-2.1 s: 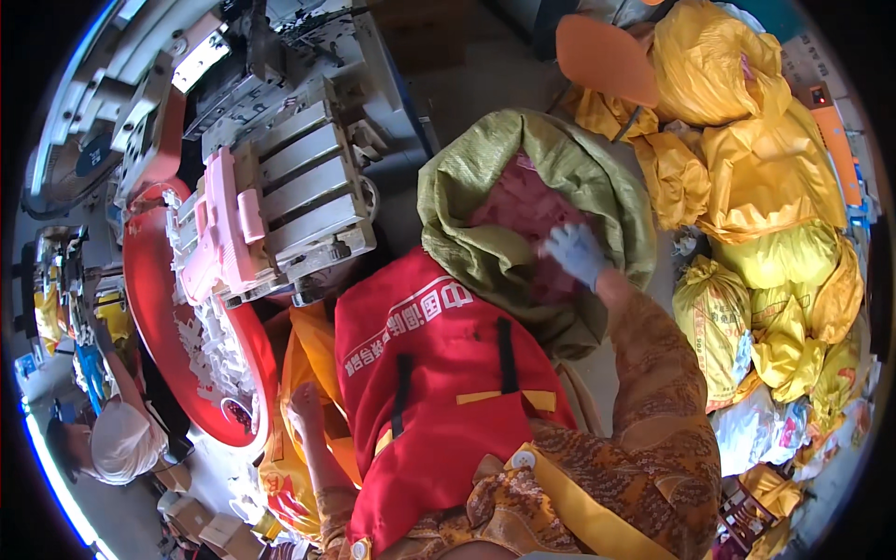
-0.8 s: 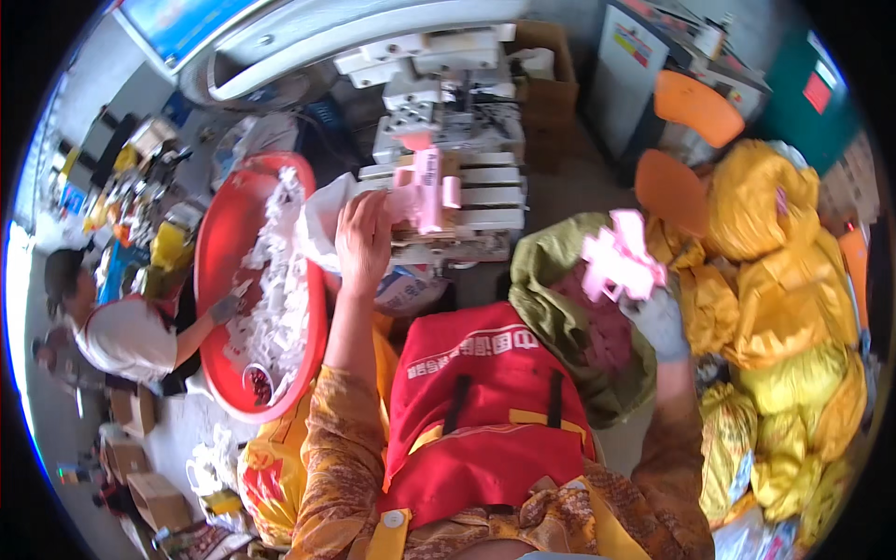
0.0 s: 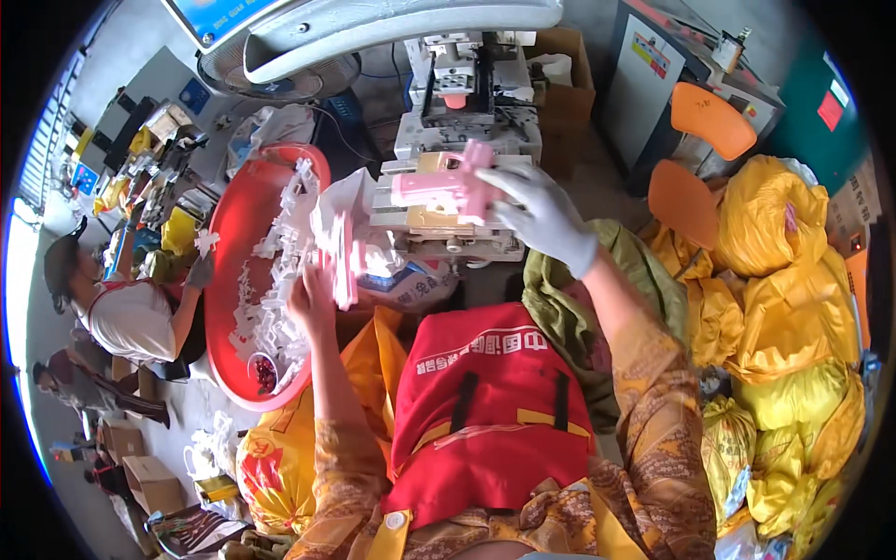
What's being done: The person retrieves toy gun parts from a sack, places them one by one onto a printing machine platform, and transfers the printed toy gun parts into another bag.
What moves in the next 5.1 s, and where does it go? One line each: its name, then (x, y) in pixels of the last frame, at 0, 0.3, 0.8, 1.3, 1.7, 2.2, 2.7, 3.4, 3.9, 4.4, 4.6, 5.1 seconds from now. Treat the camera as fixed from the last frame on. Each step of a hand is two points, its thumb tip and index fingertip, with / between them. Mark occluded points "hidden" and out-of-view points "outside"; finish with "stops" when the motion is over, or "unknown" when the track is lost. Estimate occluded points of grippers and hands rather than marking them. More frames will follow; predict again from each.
pink toy gun part: (343, 260) (347, 374) hidden hidden hidden hidden hidden hidden hidden hidden hidden hidden
pink toy gun part: (455, 188) (430, 195) (435, 189) (435, 189) (435, 189) (435, 189) (435, 189) (410, 166) (334, 350) hidden hidden hidden
pink toy gun part: hidden hidden hidden hidden hidden hidden hidden (602, 241) (432, 196) stops
left hand: (308, 270)/(315, 273) (323, 371)/(325, 377) (349, 362)/(345, 370) (360, 365)/(355, 371) (364, 366)/(359, 369) (364, 359)/(360, 359) (358, 279)/(358, 270) (371, 168)/(373, 175) (310, 355)/(313, 364) (341, 361)/(337, 369) (357, 361)/(352, 368) (375, 378)/(373, 380)
right hand: (502, 210)/(488, 183) (477, 206)/(450, 185) (549, 311)/(546, 310) (588, 318)/(586, 316) (614, 345)/(611, 336) (615, 354)/(629, 342) (616, 363)/(628, 343) (599, 289)/(604, 254) (472, 221)/(456, 196) (628, 318)/(626, 327) (668, 276)/(675, 271) (618, 281)/(635, 262)

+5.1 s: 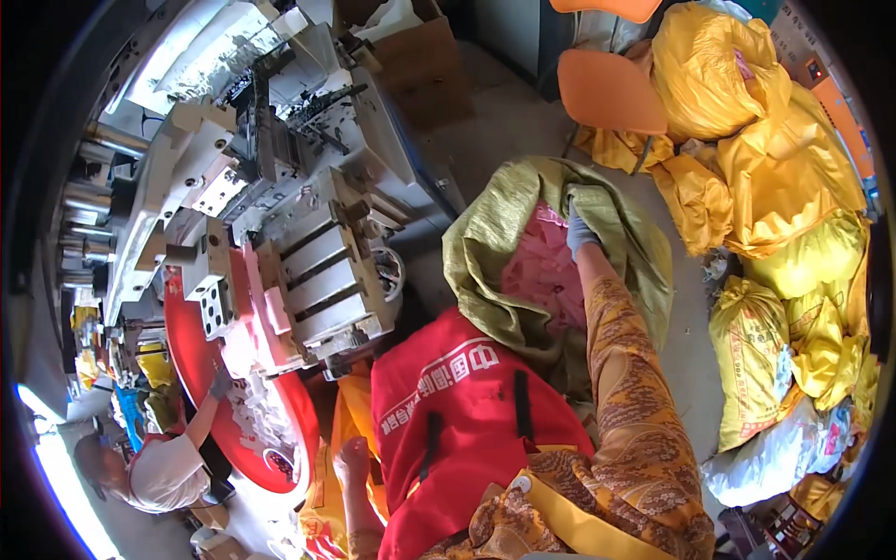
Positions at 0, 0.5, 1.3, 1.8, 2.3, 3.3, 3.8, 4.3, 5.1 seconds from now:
pink toy gun part: (256, 311) (256, 311) (256, 311) (256, 311) (256, 311) (263, 315) (228, 371) (354, 454) hidden
pink toy gun part: hidden hidden hidden hidden (569, 270) (549, 249) (233, 308) (255, 327) (255, 327)
green woven sack: (554, 263) (556, 284) (557, 272) stops
left hand: (360, 441)/(360, 440) (369, 422)/(366, 421) (362, 432)/(360, 431) (360, 428)/(360, 426) (359, 417)/(358, 414) (248, 364)/(234, 356) (215, 392)/(231, 391) (330, 454)/(317, 442) outside
right hand: (568, 217)/(578, 188) (568, 276)/(578, 249) (548, 276)/(548, 265) (597, 293)/(587, 272) (582, 306)/(579, 271) (610, 283)/(576, 251) (300, 293)/(266, 269) (400, 239)/(371, 218) (561, 299)/(563, 290)

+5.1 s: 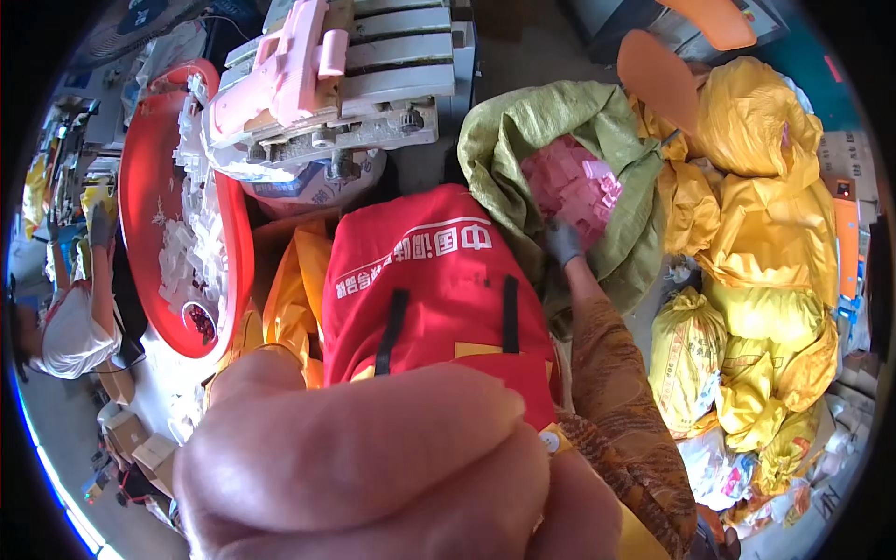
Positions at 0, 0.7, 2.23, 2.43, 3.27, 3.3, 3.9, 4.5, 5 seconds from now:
pink toy gun part: (284, 73) (284, 73) (179, 148) (228, 259) hidden hidden hidden hidden hidden
pink toy gun part: hidden hidden (301, 56) (309, 72) (269, 86) (269, 86) (269, 86) (269, 86) (306, 68)
left hand: (519, 517)/(531, 492) (502, 484)/(527, 470) (147, 167)/(160, 168) (203, 278)/(212, 283) (287, 317)/(286, 323) (288, 319)/(288, 326) (305, 318)/(302, 318) (302, 311)/(302, 310) (244, 97)/(241, 81)
right hand: (549, 223)/(552, 216) (568, 225)/(576, 223) (340, 50)/(314, 10) (352, 67)/(321, 51) (588, 191)/(590, 185) (588, 186)/(592, 180) (560, 182)/(573, 167) (582, 219)/(575, 204) (628, 161)/(619, 137)

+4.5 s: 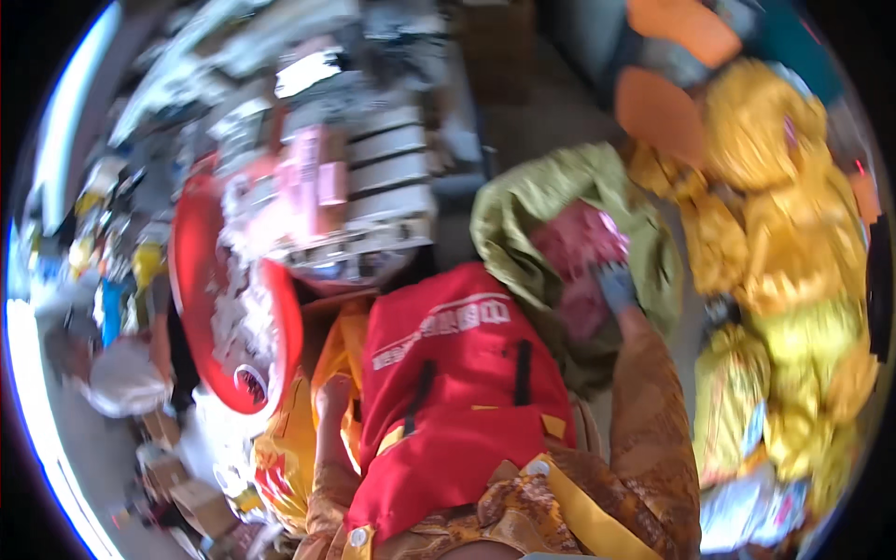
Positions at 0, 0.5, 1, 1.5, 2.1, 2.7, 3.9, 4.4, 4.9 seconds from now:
pink toy gun part: (301, 189) (324, 182) (244, 302) (330, 397) (332, 419) (332, 419) hidden hidden hidden
pink toy gun part: hidden (596, 176) (295, 186) (301, 196) stops
orange-yellow woven bag: (340, 371) (340, 371) (340, 371) (340, 371) (348, 386) (337, 413) (300, 441) (318, 432) (307, 456)
left hand: (346, 380)/(346, 378) (277, 211)/(272, 197) (218, 324)/(227, 323) (315, 406)/(321, 414) (366, 359)/(363, 362) (361, 409)/(357, 401) (280, 477)/(276, 476) (320, 415)/(319, 408) (277, 441)/(281, 433)
right hand: (602, 278)/(594, 265) (616, 223)/(607, 200) (340, 187)/(312, 166) (355, 195)/(322, 175) (523, 327)/(513, 309) (370, 370)/(354, 353) (316, 299)/(302, 298) (306, 369)/(293, 362) (313, 412)/(289, 393)

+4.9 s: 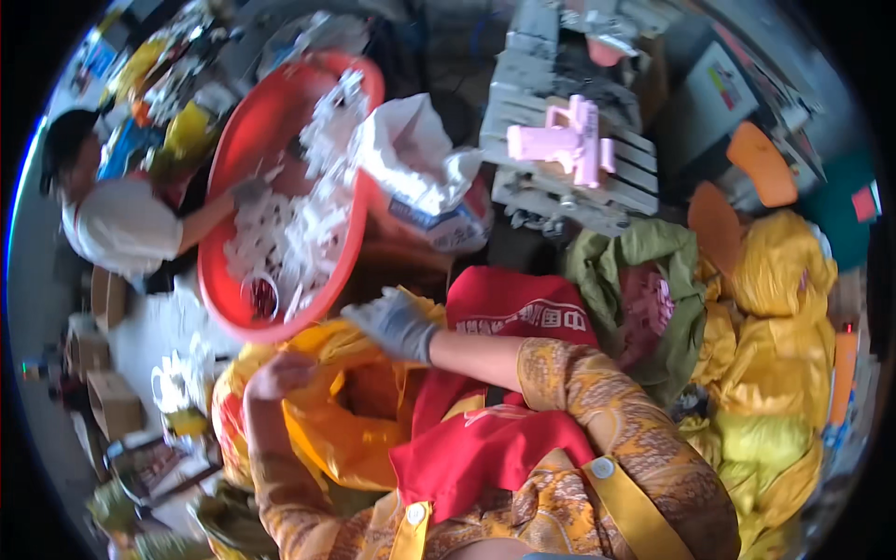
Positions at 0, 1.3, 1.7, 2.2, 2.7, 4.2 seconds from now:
pink toy gun part: (567, 141) (567, 141) (567, 141) (567, 141) (483, 105) (360, 374)
pink toy gun part: hidden hidden hidden (615, 305) (637, 205) (512, 128)
orange-yellow woven bag: (350, 399) (427, 328) (428, 321) (464, 324) stops
left hand: (301, 370)/(308, 363) (400, 317)/(401, 305) (404, 288)/(404, 280) (455, 193)/(456, 171) (419, 105)/(426, 108) (331, 360)/(322, 364)
right hand: (374, 351)/(353, 319) (618, 287)/(622, 280) (626, 348)/(632, 336) (630, 330)/(630, 310) (681, 252)/(691, 221) (664, 347)/(687, 336)

